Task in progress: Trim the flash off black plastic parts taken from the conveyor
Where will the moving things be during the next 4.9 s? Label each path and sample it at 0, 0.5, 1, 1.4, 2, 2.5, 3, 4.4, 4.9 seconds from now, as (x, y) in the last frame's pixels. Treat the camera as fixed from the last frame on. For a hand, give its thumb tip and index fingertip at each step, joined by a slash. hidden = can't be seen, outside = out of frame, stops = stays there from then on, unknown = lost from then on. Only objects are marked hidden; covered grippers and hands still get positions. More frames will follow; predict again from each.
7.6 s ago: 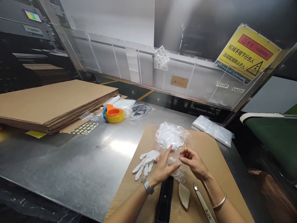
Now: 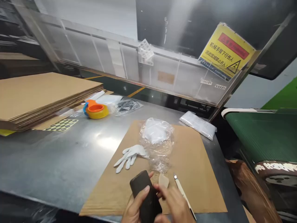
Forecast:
black rectangular plastic part: (146, 197) (120, 222) outside outside outside outside outside outside outside
beige wedge-shaped sponge: (163, 182) (143, 201) outside outside outside outside outside (121, 212) outside
left hand: (148, 185)/(151, 174) outside/(136, 213) unknown
right hand: (159, 204)/(157, 184) (142, 213)/(139, 189) outside outside outside outside outside (133, 222)/(121, 206) outside

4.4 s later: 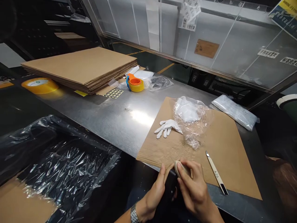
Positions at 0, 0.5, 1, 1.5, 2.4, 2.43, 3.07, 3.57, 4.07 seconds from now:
black rectangular plastic part: (170, 188) (168, 185) (167, 179) (169, 182) (173, 188) (173, 188) (174, 187) (176, 188) (176, 192)
beige wedge-shaped sponge: (178, 168) (172, 187) (166, 210) (190, 156) (193, 155) stops
left hand: (165, 164)/(182, 168) (167, 158)/(179, 161) (163, 154)/(173, 158) unknown
right hand: (185, 178)/(179, 163) (173, 193)/(166, 179) (169, 213)/(166, 200) (191, 160)/(190, 150) (182, 182)/(180, 182) (182, 182)/(181, 183) (183, 181)/(178, 177) (183, 181)/(182, 182) (187, 179)/(184, 175)

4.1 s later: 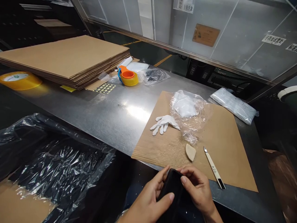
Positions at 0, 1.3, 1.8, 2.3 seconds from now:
black rectangular plastic part: (172, 193) (171, 204) (171, 203) (160, 193)
cream utility knife: (214, 168) (214, 168) (214, 168) (210, 163)
right hand: (183, 179)/(180, 174) (180, 195)/(177, 188) (180, 194)/(178, 188) (204, 158)/(204, 156)

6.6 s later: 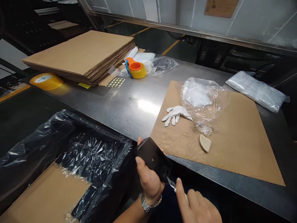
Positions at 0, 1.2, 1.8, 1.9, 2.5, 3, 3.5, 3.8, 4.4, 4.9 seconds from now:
black rectangular plastic part: (154, 160) (162, 162) (165, 161) (165, 161) (167, 160) (169, 159) (176, 161) (178, 162) (182, 169) (188, 183)
cream utility knife: (182, 196) (192, 195) (196, 191) (196, 191) (195, 191) (217, 197) (235, 158) stops
left hand: (136, 156)/(138, 140) (152, 148)/(156, 135) (156, 145)/(163, 136) (156, 145)/(163, 137) unknown
right hand: (186, 194)/(179, 180) (191, 196)/(186, 180) (196, 190)/(191, 183) (195, 191)/(191, 188) (190, 188)/(193, 199) (208, 173)/(199, 183) (208, 172)/(203, 161) (193, 193)/(185, 187) (187, 188)/(182, 171) (192, 162)/(187, 154)

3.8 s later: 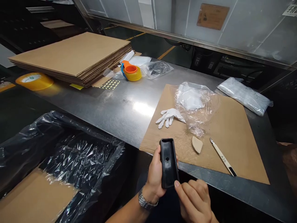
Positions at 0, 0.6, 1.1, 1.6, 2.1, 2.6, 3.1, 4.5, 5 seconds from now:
black rectangular plastic part: (169, 163) (173, 170) (178, 184) (180, 178) (174, 177) (173, 174) (179, 175) (170, 170) (175, 171)
cream utility knife: (223, 158) (223, 158) (223, 158) (223, 158) (223, 158) (223, 158) (223, 158) (219, 154) (217, 166)
left hand: (161, 146)/(175, 154) (170, 149)/(181, 159) (177, 160)/(187, 180) (175, 161)/(181, 155) (172, 155)/(180, 151) (171, 154)/(182, 165) (183, 163)/(183, 153) (172, 159)/(162, 142) (175, 166)/(163, 144)
right hand: (182, 192)/(174, 187) (176, 188)/(172, 172) (182, 162)/(177, 155) (184, 171)/(184, 154) (177, 186)/(184, 155) (183, 178)/(183, 156) (189, 169)/(196, 148) (215, 151)/(221, 148) (213, 165)/(211, 156)

